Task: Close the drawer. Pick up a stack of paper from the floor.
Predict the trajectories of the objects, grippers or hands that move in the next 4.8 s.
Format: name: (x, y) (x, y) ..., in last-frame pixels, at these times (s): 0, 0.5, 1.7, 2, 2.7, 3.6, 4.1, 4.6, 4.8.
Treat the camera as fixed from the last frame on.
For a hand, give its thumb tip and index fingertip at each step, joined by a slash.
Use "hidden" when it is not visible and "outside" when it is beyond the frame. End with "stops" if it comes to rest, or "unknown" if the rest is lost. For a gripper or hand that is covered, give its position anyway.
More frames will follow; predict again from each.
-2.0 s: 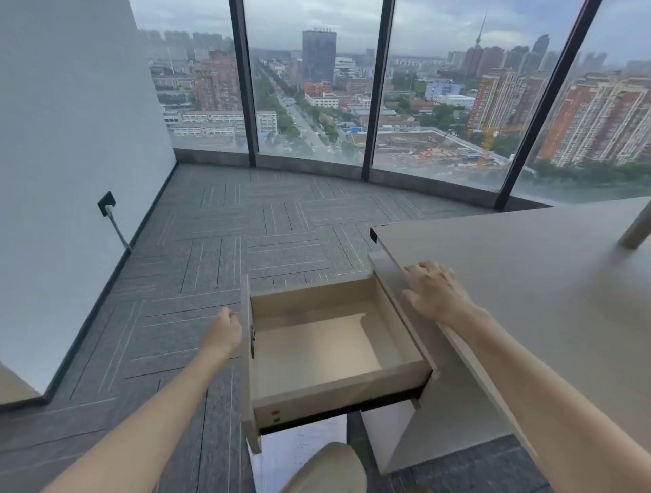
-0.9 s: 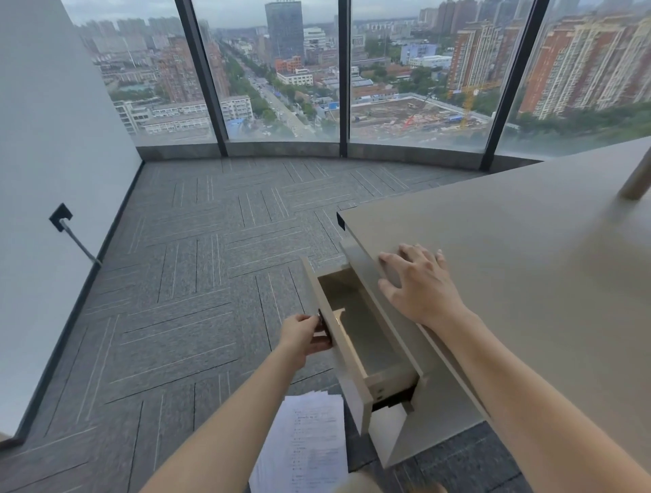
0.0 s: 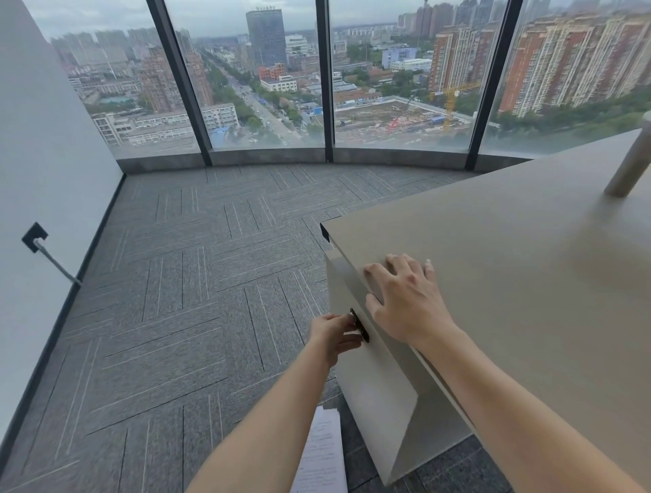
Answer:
beige desk drawer: (372, 337) (365, 354) stops
stack of printed paper: (320, 457) (320, 457) (320, 457) (320, 457) (320, 457) (296, 478) (301, 480) (307, 482) (312, 477)
left hand: (357, 318)/(355, 323) (354, 315)/(355, 326) (250, 382)/(253, 378) (200, 438)/(205, 421) (199, 442)/(185, 428) (252, 488)/outside (277, 488)/(252, 479) (269, 488)/(259, 490) (279, 480)/(266, 473)
right hand: (369, 294)/(368, 274) (369, 294)/(366, 271) (325, 365)/(328, 334) (286, 446)/(291, 399) (257, 430)/(263, 398) (313, 456)/(317, 446) (305, 462)/(316, 436) (326, 451)/(339, 442) (331, 449)/(336, 443)

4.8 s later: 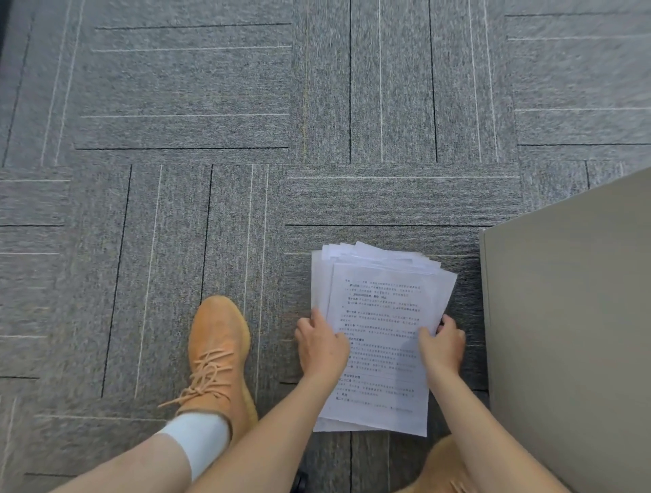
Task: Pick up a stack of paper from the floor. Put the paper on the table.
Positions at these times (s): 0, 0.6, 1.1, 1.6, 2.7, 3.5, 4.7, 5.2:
stack of printed paper: (378, 338) (380, 338) (371, 351) (369, 331) hidden hidden hidden hidden
left hand: (335, 335)/(318, 312) (339, 329)/(332, 317) (335, 343)/(334, 316) (314, 329)/(320, 296) unknown
right hand: (425, 330)/(433, 320) (428, 331)/(435, 317) (423, 330)/(428, 322) (415, 307)/(417, 301) unknown

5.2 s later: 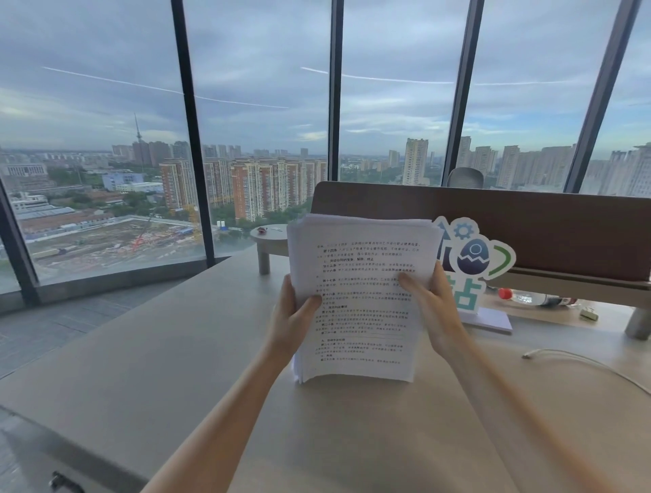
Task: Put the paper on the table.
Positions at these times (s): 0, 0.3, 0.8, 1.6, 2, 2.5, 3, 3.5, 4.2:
stack of printed paper: (361, 297) (361, 295) (359, 296) (353, 294) (349, 296) (322, 282) (264, 316) (241, 316) (244, 302)
left hand: (317, 303)/(314, 278) (320, 312)/(322, 289) (317, 315)/(321, 296) (304, 314)/(314, 300) (303, 320)/(312, 307) (276, 307)/(278, 303) (217, 314)/(223, 308) (198, 311)/(200, 305) (205, 294)/(207, 295)
right hand: (398, 279)/(406, 260) (391, 289)/(396, 271) (395, 284)/(403, 264) (392, 295)/(389, 282) (388, 309)/(386, 291) (363, 288)/(362, 279) (306, 315)/(295, 309) (274, 310)/(270, 313) (275, 303)/(271, 303)

